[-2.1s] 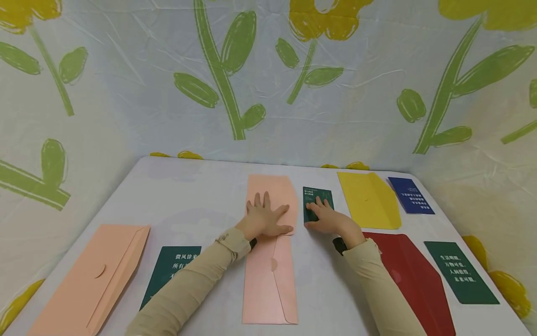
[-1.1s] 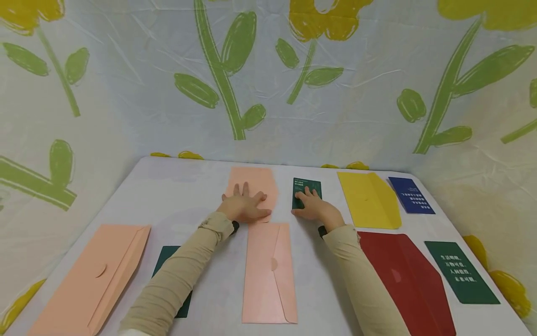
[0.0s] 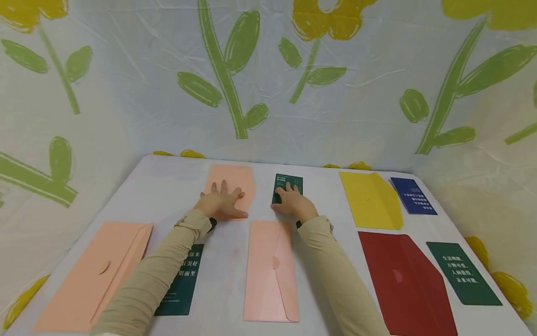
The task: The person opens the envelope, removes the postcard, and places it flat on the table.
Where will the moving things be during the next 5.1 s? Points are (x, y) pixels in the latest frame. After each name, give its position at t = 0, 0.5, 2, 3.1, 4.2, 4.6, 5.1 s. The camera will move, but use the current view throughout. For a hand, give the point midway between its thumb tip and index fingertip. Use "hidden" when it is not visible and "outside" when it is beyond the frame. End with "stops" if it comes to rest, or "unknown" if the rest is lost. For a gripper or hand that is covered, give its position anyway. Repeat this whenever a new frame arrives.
pink envelope: (228, 190) (216, 189) (189, 190) (161, 189) (156, 187) stops
dark green postcard: hidden hidden (241, 194) (213, 190) (210, 189) stops
left hand: (245, 203) (233, 205) (201, 210) (177, 204) (172, 202) (179, 200) (229, 201)

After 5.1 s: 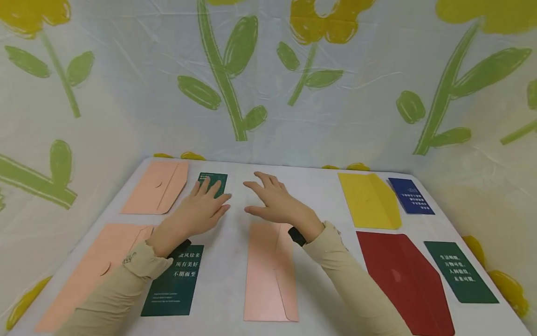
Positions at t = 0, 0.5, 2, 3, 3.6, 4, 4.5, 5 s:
left hand: (229, 202) (268, 225) (275, 274) (276, 274) (278, 276) (280, 275) (294, 261) (294, 262)
right hand: (245, 196) (290, 213) (279, 276) (288, 272) (301, 277) stops

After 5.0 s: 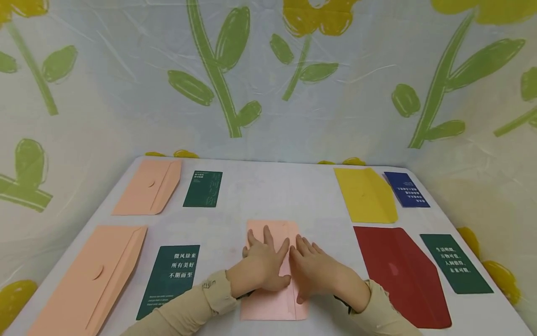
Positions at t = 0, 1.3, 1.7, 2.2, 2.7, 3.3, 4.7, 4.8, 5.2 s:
pink envelope: (272, 269) (272, 268) (272, 268) (272, 269) (272, 269) (271, 270) (266, 276) (265, 278) (255, 282)
green and white postcard: hidden hidden hidden (292, 268) (296, 268) (300, 268) (318, 275) (321, 276) (326, 278)
left hand: (292, 260) (290, 266) (289, 267) (290, 266) (291, 264) (291, 265) (289, 286) (286, 287) (277, 292)
right hand: (295, 276) (285, 277) (289, 274) (298, 277) (295, 272) (291, 274) (314, 284) (316, 285) (320, 288)

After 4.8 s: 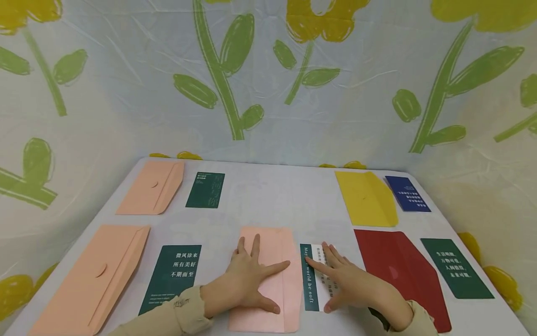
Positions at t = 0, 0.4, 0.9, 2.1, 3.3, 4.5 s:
pink envelope: (265, 278) (256, 283) (256, 284) (254, 268) hidden (257, 217)
green and white postcard: (321, 277) (326, 280) (327, 281) (321, 271) (314, 238) (310, 219)
left hand: (286, 288) (277, 292) (278, 303) (274, 289) unknown
right hand: (316, 286) (320, 289) (315, 301) (310, 289) (305, 250) (299, 233)

